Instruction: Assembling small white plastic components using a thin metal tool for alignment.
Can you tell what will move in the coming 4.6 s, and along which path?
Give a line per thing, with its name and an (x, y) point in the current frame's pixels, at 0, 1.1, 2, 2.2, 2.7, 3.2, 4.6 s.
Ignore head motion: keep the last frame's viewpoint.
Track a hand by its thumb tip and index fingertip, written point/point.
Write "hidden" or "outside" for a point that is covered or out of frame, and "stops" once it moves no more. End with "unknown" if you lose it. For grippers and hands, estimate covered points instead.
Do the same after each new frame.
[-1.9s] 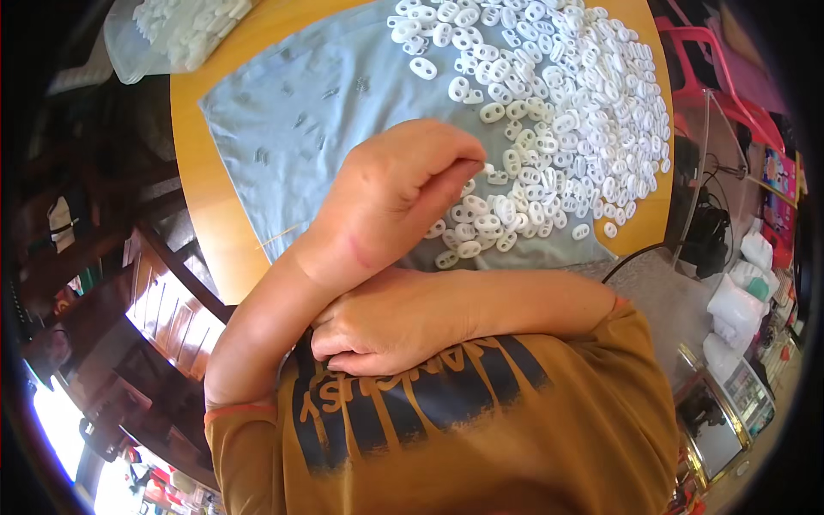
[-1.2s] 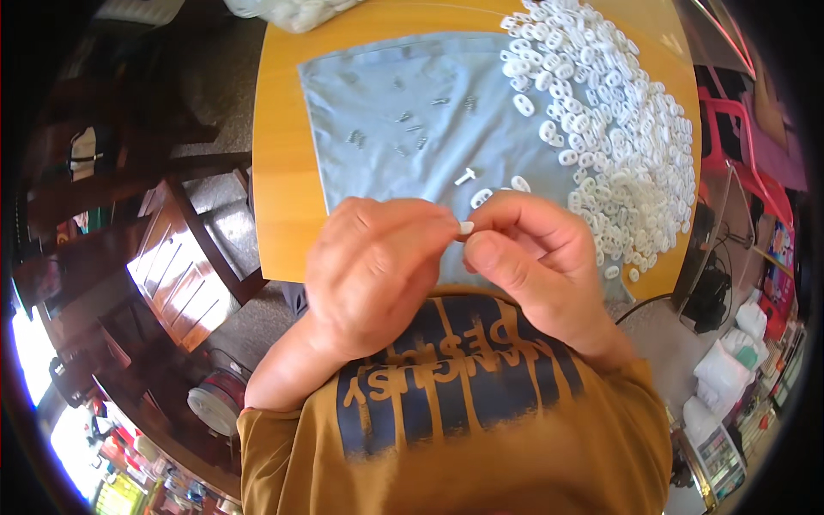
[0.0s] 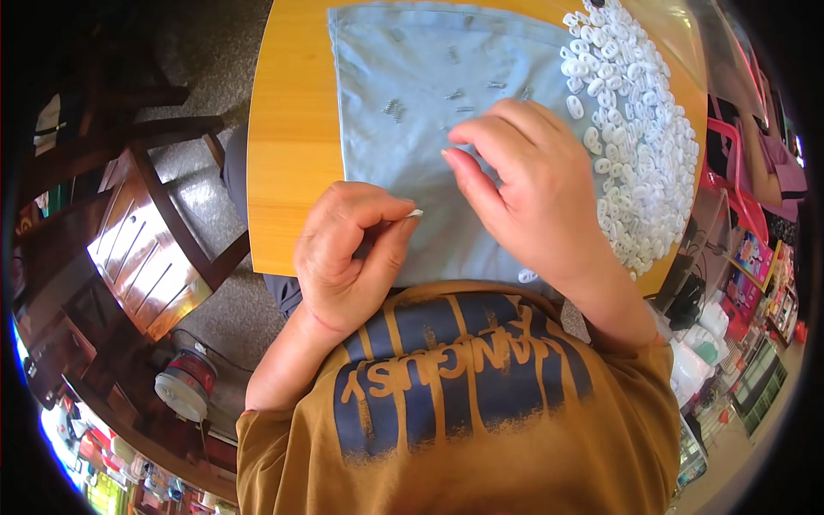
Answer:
white plastic cord-lock insert: (415, 214) (400, 251) (433, 253) (436, 254) (439, 257) (424, 259) (464, 265)
small metal spring: hidden (448, 226) (439, 264) (445, 263) (447, 267) (439, 261) (481, 269)
left hand: (406, 217)/(404, 210) (389, 266)/(391, 235) (407, 262)/(411, 243) (413, 262)/(417, 247) (420, 264)/(424, 249) (407, 267)/(409, 241) (443, 260)/(457, 231)
right hand: (465, 155)/(471, 144) (470, 234)/(472, 216) (465, 260)/(460, 261) (464, 265)/(460, 262) (463, 267)/(466, 266) (492, 254)/(497, 225) (526, 266)/(496, 251)

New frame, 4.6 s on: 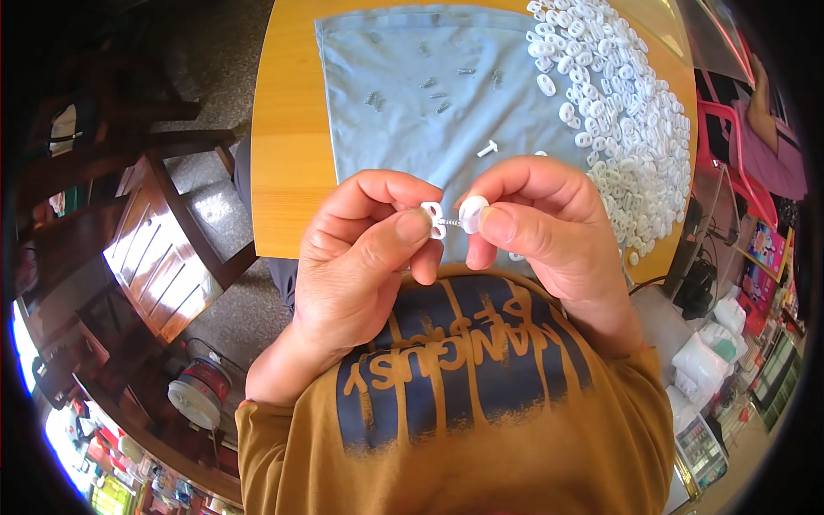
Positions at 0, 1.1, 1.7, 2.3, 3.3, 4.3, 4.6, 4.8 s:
white plastic cord-lock insert: (434, 220) (440, 214) (447, 213) (453, 212) (468, 226) (472, 227) (483, 232) (483, 232)
white oval cord-lock housing: (472, 214) (482, 196) (484, 215) (473, 217) (475, 207) (478, 208) (488, 212) (488, 212)
right hand: (489, 212)/(463, 205) (505, 201)/(490, 178) (511, 219)/(490, 197) (498, 213)/(469, 196) (472, 245)/(471, 191) (475, 247)/(469, 185) (490, 249)/(477, 190) (488, 255)/(472, 187)

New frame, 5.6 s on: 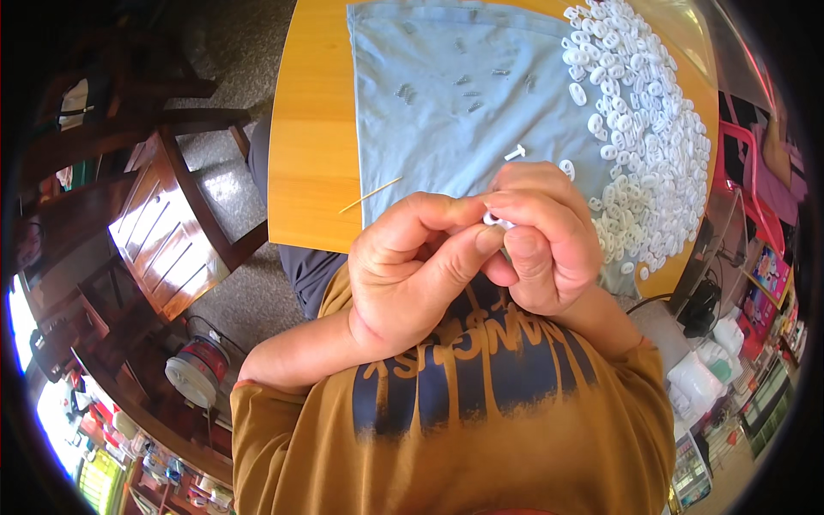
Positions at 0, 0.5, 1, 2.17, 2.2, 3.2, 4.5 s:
white plastic cord-lock insert: hidden hidden hidden hidden hidden (499, 209) (426, 183)
left hand: (481, 249)/(485, 202) (473, 218)/(487, 179) outside (593, 105)/(597, 98) (594, 103)/(597, 96) (461, 218)/(492, 205) (417, 189)/(411, 177)
right hand: (504, 232)/(493, 198) (503, 245)/(519, 179) (442, 305)/(439, 290) (441, 322)/(446, 309) (440, 322)/(445, 309) (525, 211)/(495, 212) (536, 102)/(547, 98)

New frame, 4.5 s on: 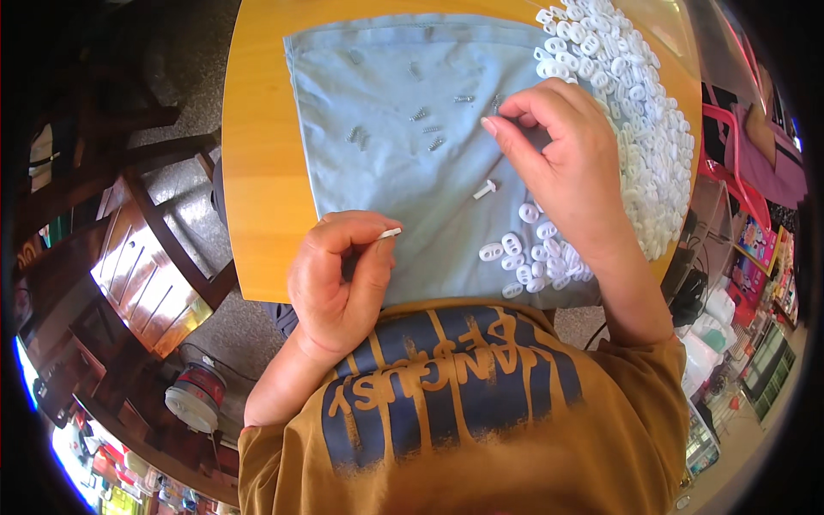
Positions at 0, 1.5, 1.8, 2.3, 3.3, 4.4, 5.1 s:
right hand: (505, 125)/(518, 120) (501, 145)/(490, 117) (466, 154)/(459, 143) (487, 171)/(479, 153) (486, 171)/(469, 146) (467, 182)/(443, 133) (472, 151)/(473, 140)

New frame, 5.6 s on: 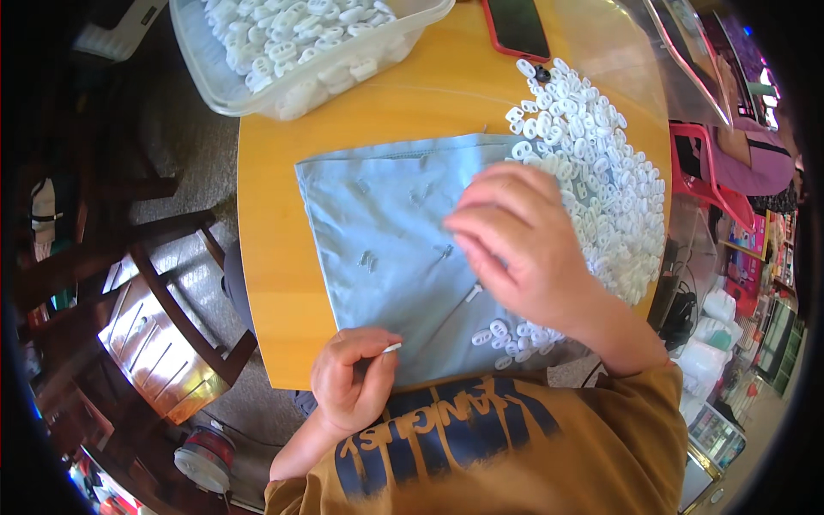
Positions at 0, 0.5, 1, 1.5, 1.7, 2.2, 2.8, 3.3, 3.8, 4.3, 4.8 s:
white plastic cord-lock insert: (393, 348) (375, 355) (378, 356) (379, 353) (377, 351) (379, 354) (383, 347) (386, 338) (350, 337) (365, 188) (374, 241)
small metal spring: (425, 106) (425, 106) (425, 106) (425, 106) (425, 106) (425, 106) hidden hidden hidden hidden (476, 355)
thin toothpick-like tool: hidden hidden hidden hidden hidden hidden hidden hidden hidden (409, 270) (429, 309)
left hand: (385, 349)/(377, 345) (369, 357)/(363, 351) (371, 358)/(365, 352) (371, 356)/(365, 350) (369, 355)/(363, 346) (371, 357)/(364, 348) (374, 350)/(366, 344) (380, 339)/(378, 337) (349, 341)/(342, 333) (339, 194)/(367, 199) (341, 251)/(367, 254)
right hand: (472, 237)/(467, 222) (514, 214)/(503, 191) (525, 160)/(519, 138) (526, 169)/(517, 149) (523, 171)/(521, 164) (527, 180)/(530, 176) (514, 151)/(524, 151) (507, 145)/(516, 145) (496, 191)/(505, 183) (472, 170)/(478, 154) (485, 344)/(487, 339)

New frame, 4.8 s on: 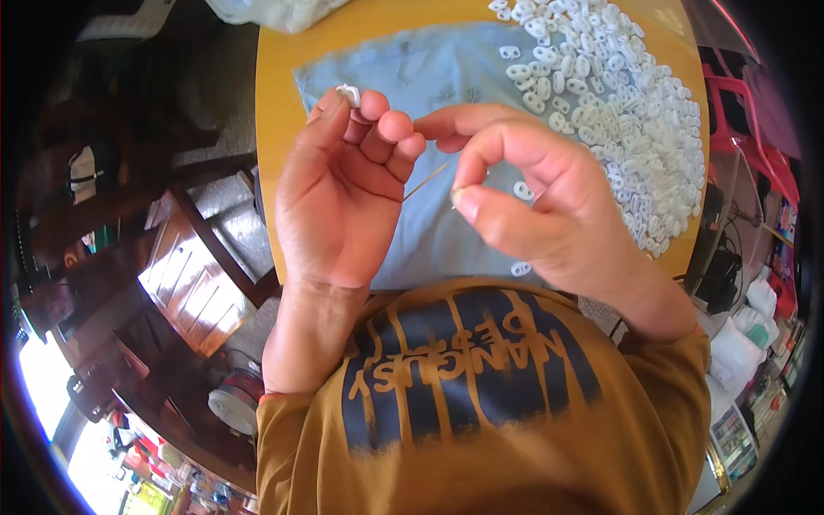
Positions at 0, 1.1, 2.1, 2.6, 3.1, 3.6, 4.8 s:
white plastic cord-lock insert: (349, 95) (360, 221) (406, 240) (425, 250) (415, 245) (404, 252) (370, 264)
small metal spring: (455, 206) (445, 230) (414, 249) (420, 259) (420, 254) hidden (383, 264)
thin toothpick-like tool: (424, 183) (411, 217) stops
left hand: (320, 108)/(340, 104) (342, 229)/(348, 213) (400, 258)/(392, 227) (417, 260)/(409, 239) (408, 258)/(406, 237) (394, 263)/(391, 248) (362, 268)/(361, 252)
right hand: (470, 201)/(472, 195) (457, 244)/(450, 224) (439, 250)/(425, 204) (450, 253)/(427, 226) (442, 257)/(421, 213) (424, 261)/(408, 242) (536, 214)/(536, 197)

